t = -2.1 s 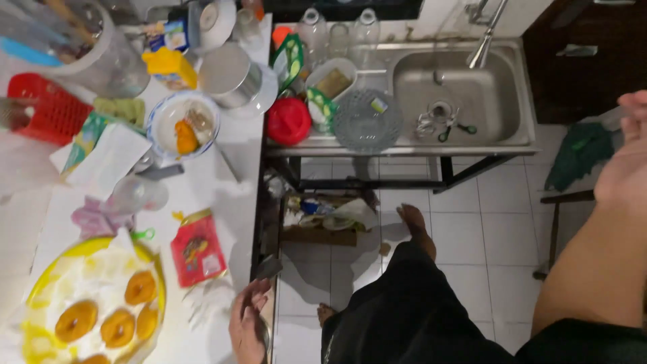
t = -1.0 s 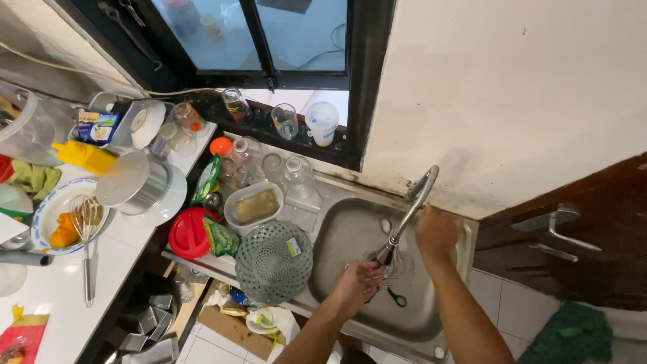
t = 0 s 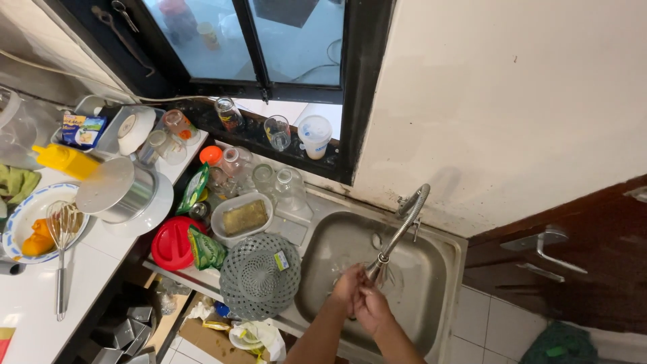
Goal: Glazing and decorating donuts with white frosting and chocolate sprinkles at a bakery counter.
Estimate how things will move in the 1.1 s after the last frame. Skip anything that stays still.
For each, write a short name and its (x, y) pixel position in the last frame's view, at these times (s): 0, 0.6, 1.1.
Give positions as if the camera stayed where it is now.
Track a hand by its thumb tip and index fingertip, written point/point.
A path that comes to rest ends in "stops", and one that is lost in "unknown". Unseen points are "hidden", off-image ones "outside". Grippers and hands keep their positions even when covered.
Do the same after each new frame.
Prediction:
left hand: (362, 265)/(363, 270) (367, 280)/(367, 285) (373, 322)/(359, 322)
right hand: (365, 284)/(364, 293) (363, 288)/(361, 298) (387, 305)/(396, 322)

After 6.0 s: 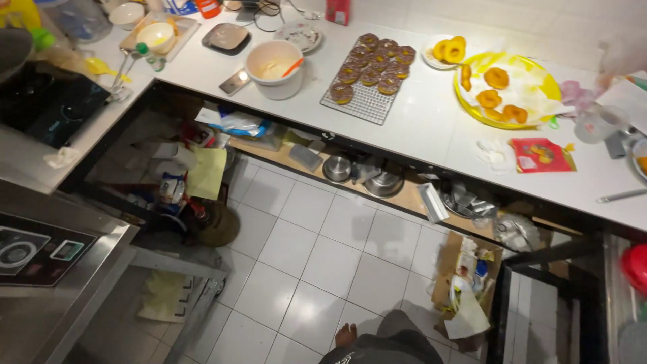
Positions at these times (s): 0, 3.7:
left hand: (353, 321)/(347, 314) (309, 193)/(304, 201)
right hand: (444, 344)/(451, 358) (504, 68)/(504, 67)

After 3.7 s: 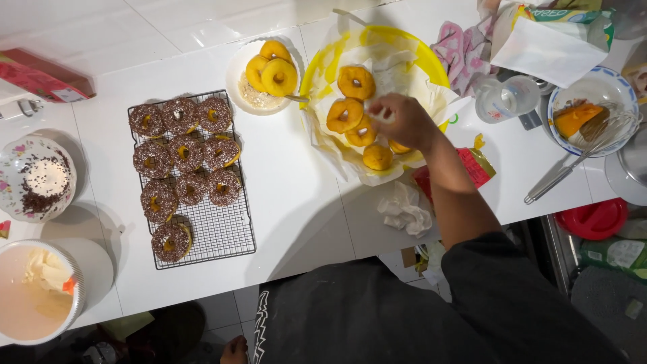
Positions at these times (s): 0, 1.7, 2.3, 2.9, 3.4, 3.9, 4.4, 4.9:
ring donut: (356, 82) (358, 111) outside outside outside outside outside outside
orange spatula: (69, 286) (69, 286) (69, 286) (69, 286) (47, 292) (12, 285) (40, 300) (50, 295)
left hand: (242, 333)/(243, 338) (227, 323)/(230, 326) outside outside outside outside outside outside
right hand: (371, 122)/(370, 113) (386, 113)/(365, 104) outside outside (7, 323)/outside outside outside outside

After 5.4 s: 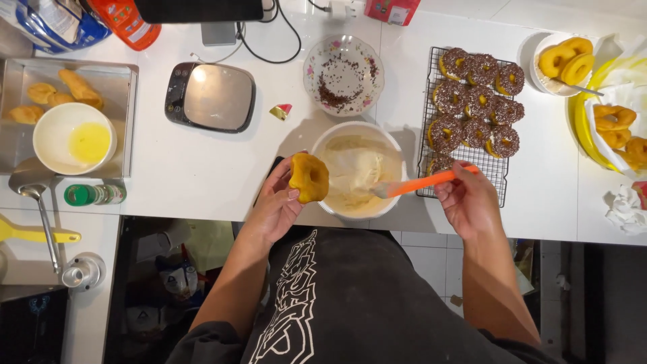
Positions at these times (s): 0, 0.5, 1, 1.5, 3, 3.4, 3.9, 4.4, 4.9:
ring donut: (309, 178) (365, 176) (377, 187) (376, 207) (369, 165) (309, 152) (277, 176) (322, 166) (376, 174)
orange spatula: (425, 182) (478, 192) (512, 213) (527, 188) (483, 217) (406, 159) (361, 171) (479, 184) (504, 210)
left hand: (298, 190)/(301, 155) (339, 178)/(382, 150) (349, 182)/(383, 161) (347, 183)/(390, 184) (367, 215)/(341, 126) (321, 190)/(278, 121) (279, 206)/(248, 151) (324, 206)/(297, 131) (370, 223)/(355, 127)
right hand: (457, 167)/(457, 165) (539, 204)/(558, 198) (575, 243)/(620, 235) (600, 214)/(637, 203) (565, 243)/(595, 238) (418, 165)/(425, 160) (365, 174)/(371, 169) (530, 184)/(542, 177) (576, 234)/(594, 230)

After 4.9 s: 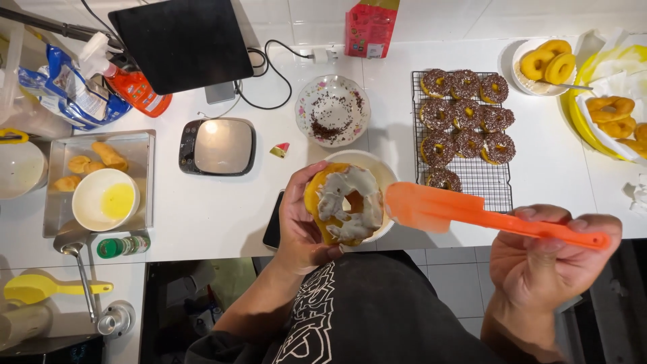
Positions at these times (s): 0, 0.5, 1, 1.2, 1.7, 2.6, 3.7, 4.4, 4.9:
ring donut: (344, 204) (344, 204) (332, 206) (336, 200) (343, 205) (274, 236) (311, 215) (350, 257) (352, 238)
orange spatula: (492, 219) (489, 238) (479, 215) (492, 228) (520, 226) (416, 183) (461, 225) (468, 231) (473, 217)
left hand: (343, 249)/(322, 166) (343, 256)/(317, 170) (312, 249)/(320, 161) (317, 240)/(322, 156) (310, 226)/(338, 162) (241, 259)/(273, 197) (309, 250)/(294, 184) (321, 269)/(350, 216) (342, 273)/(351, 199)
right hand: (550, 237)/(571, 230) (553, 262)/(589, 252) (541, 225)/(560, 220) (553, 247)/(575, 235) (588, 245)/(615, 234) (430, 181)/(443, 176) (515, 222)/(525, 214) (529, 244)/(558, 234) (537, 224)/(555, 211)

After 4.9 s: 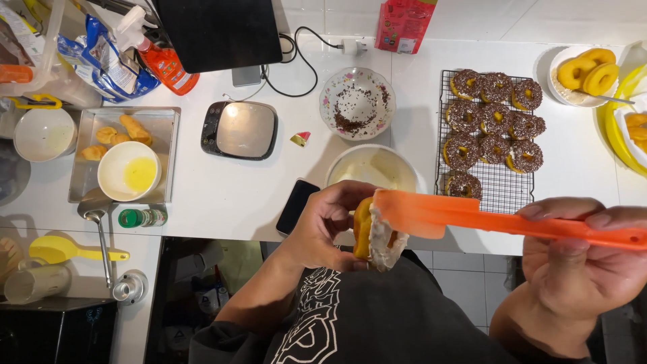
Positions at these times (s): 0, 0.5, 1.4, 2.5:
ring donut: (379, 233) (374, 218) (283, 217) (322, 217)
orange spatula: (505, 223) (529, 216) (381, 192) (461, 229)
left hand: (366, 266)/(381, 193) (363, 256)/(354, 184) (288, 257)/(261, 188) (321, 252)/(314, 189)
right hand: (577, 236)/(598, 225) (611, 230)/(622, 218) (382, 191)/(390, 186) (516, 257)/(549, 255)

